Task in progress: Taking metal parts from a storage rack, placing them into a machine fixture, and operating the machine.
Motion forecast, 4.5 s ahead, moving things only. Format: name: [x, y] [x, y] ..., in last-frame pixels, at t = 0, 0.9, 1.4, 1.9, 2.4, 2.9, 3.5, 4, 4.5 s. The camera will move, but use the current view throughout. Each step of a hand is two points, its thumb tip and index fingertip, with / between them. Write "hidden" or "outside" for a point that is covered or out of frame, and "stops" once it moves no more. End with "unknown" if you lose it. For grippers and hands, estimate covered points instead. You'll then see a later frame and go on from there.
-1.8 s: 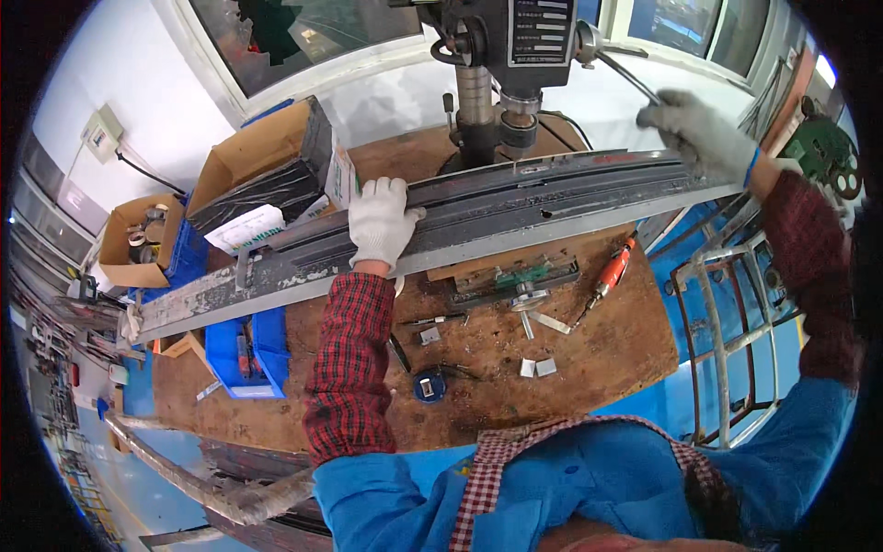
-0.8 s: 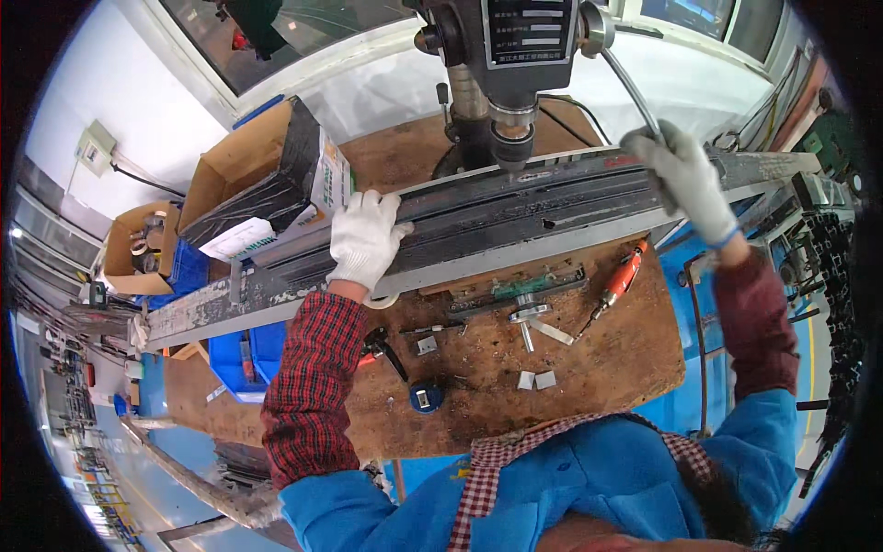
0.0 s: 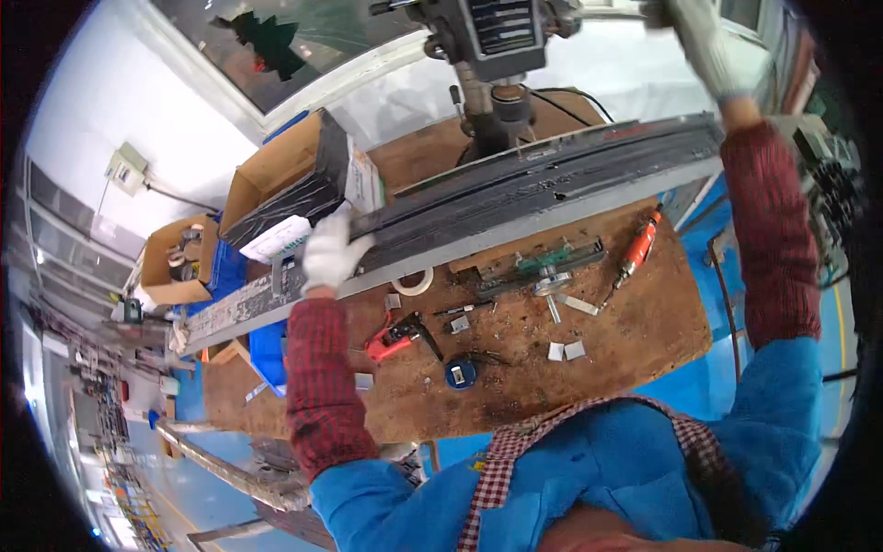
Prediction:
dark metal profile: [490, 179] [641, 265] hidden hidden hidden hidden hidden hidden hidden
dark metal profile: hidden hidden hidden hidden hidden hidden [333, 493] [323, 497] [362, 520]
drill press feed lever: [614, 14] outside stops
left hand: [370, 245]/[352, 225] [461, 439]/[442, 401] [796, 386]/[794, 333] unknown
right hand: outside [568, 378]/[565, 391] unknown

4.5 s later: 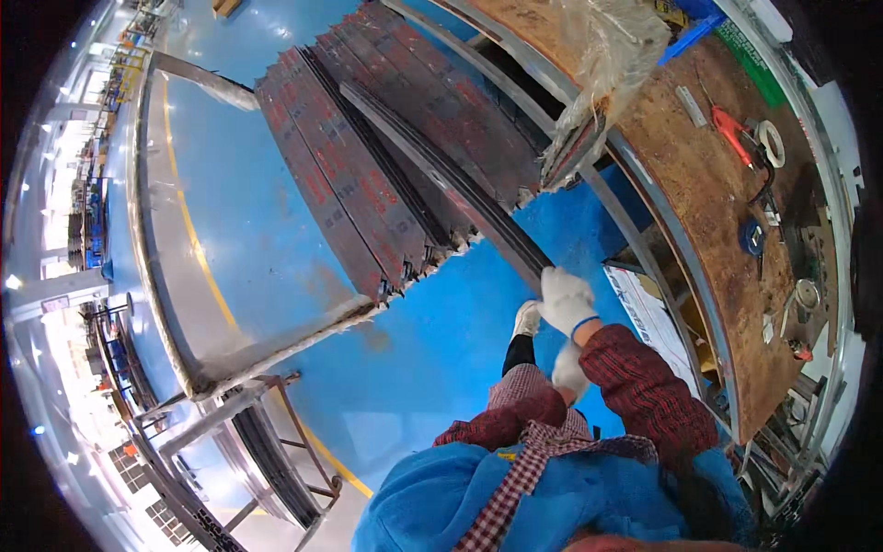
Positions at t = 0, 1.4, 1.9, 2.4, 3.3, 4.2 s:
dark metal profile: [462, 190] [819, 403] [850, 325] hidden [844, 233] [843, 231]
left hand: [584, 342]/[576, 338] [725, 292]/[750, 287] [814, 191]/[820, 166] [816, 156]/[820, 131] [819, 156]/[831, 136] [821, 157]/[830, 139]
right hand: [544, 294]/[559, 282] [808, 419]/[821, 411] [838, 359]/[846, 354] [839, 359]/[845, 352] unknown

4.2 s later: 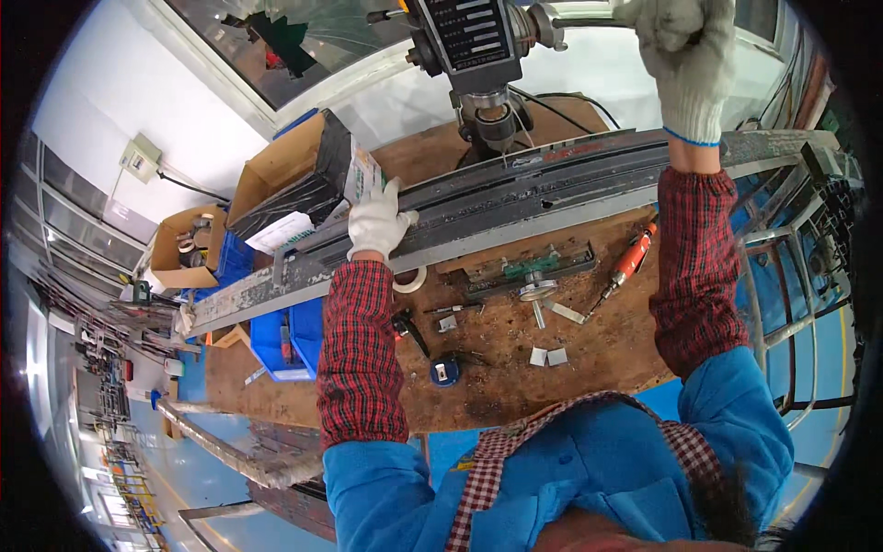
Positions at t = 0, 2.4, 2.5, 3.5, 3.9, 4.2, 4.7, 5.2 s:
dark metal profile: [490, 184] [478, 183] [478, 184] [463, 190] [479, 180] [480, 178] [476, 186] [483, 191]
drill press feed lever: [596, 22] hidden hidden hidden hidden [591, 22] [602, 71] [597, 80]
left hand: [407, 215]/[393, 184] [426, 211]/[403, 184] [421, 212]/[397, 185] [396, 218]/[379, 195] [392, 218]/[379, 192] [390, 220]/[378, 199] [391, 221]/[380, 201] [390, 230]/[380, 212]

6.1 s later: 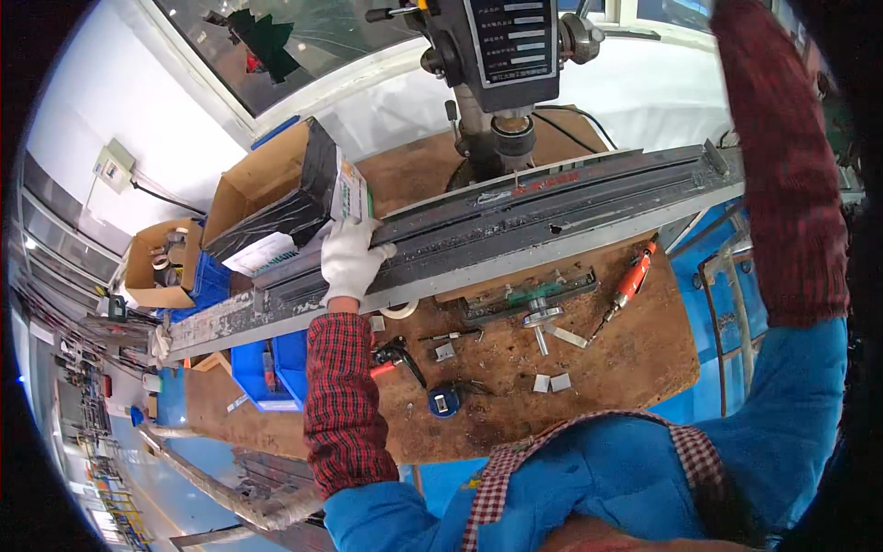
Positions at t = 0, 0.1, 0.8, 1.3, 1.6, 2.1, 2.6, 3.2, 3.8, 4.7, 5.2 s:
dark metal profile: [490, 204] [491, 203] [525, 278] [558, 322] [661, 300] hidden hidden hidden hidden hidden hidden
drill press feed lever: [584, 7] [580, 7] outside outside outside outside outside outside hidden hidden hidden
left hand: [387, 248]/[376, 228] [389, 247]/[378, 227] [400, 390]/[373, 369] [414, 531]/[386, 510] [428, 503]/[418, 476] [677, 493]/[709, 436] unknown
right hand: outside outside [562, 386]/[543, 377] [537, 427]/[525, 426] [607, 447]/[598, 446] unknown

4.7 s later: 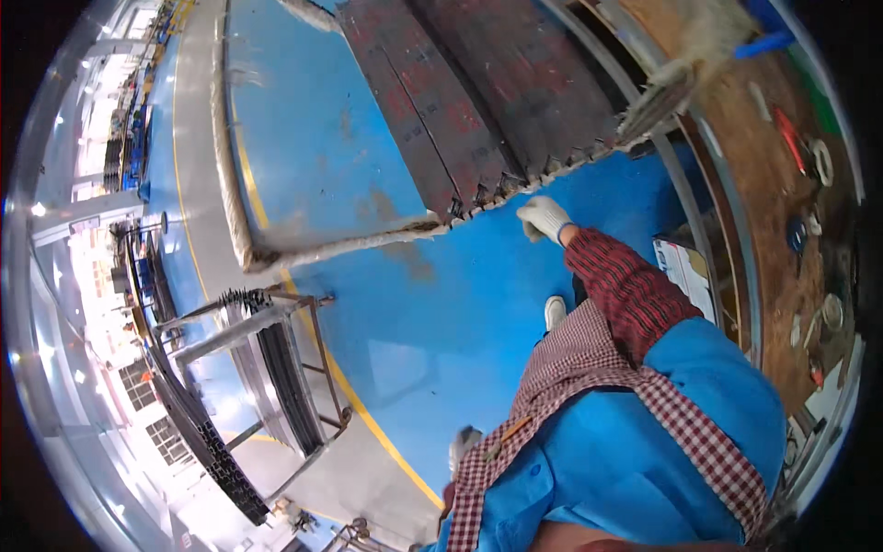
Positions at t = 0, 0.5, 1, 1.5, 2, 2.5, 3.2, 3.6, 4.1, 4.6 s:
dark metal profile: [448, 90] [463, 99] [473, 91] [480, 103] [519, 95] [519, 95] hidden hidden hidden hidden
dark metal profile: [448, 117] [448, 117] [448, 117] [448, 117] [448, 117] [463, 105] [573, 164] [637, 287] [693, 352] [820, 382]
left hand: [479, 433]/[471, 426] [513, 440]/[513, 437] [520, 405]/[513, 404] [528, 417]/[522, 417] [529, 414]/[521, 415] [519, 404]/[509, 405] [523, 206]/[515, 190] [577, 181]/[592, 181] [615, 236]/[632, 230] [839, 254]/[829, 229]
right hand: [518, 216]/[526, 227] [504, 195]/[505, 203] [516, 177]/[525, 161] [514, 179]/[524, 166] [551, 145]/[559, 123] [500, 160]/[507, 172] [689, 345]/[687, 340] [689, 474]/[684, 480] [694, 468]/[687, 466] [704, 483]/[701, 474]

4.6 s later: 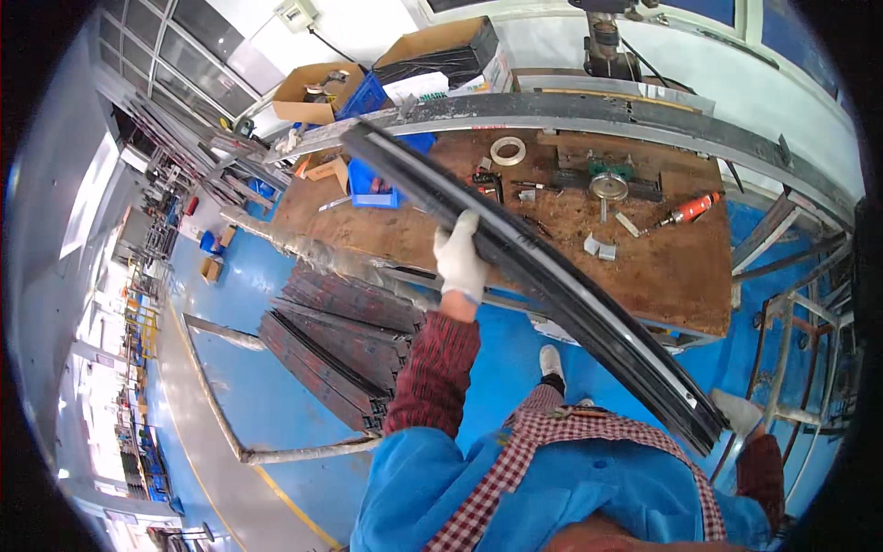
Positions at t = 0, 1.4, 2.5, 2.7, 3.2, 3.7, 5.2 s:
dark metal profile: [531, 269] [665, 113] [653, 111] [657, 113] [654, 98] [621, 110] [596, 91]
drill press feed lever: hidden outside outside outside outside hidden [658, 3]
left hand: [462, 217]/[459, 215] [490, 118]/[482, 97] [479, 117]/[472, 99] [467, 120]/[458, 104] [491, 109]/[484, 92] [507, 106]/[498, 92] [529, 94]/[512, 89]
right hand: [710, 412]/[704, 410] [763, 129]/[767, 140] [719, 134]/[729, 123] [725, 137]/[736, 125] [744, 143]/[749, 127] [739, 104]/[735, 83] [739, 25]/[719, 42]

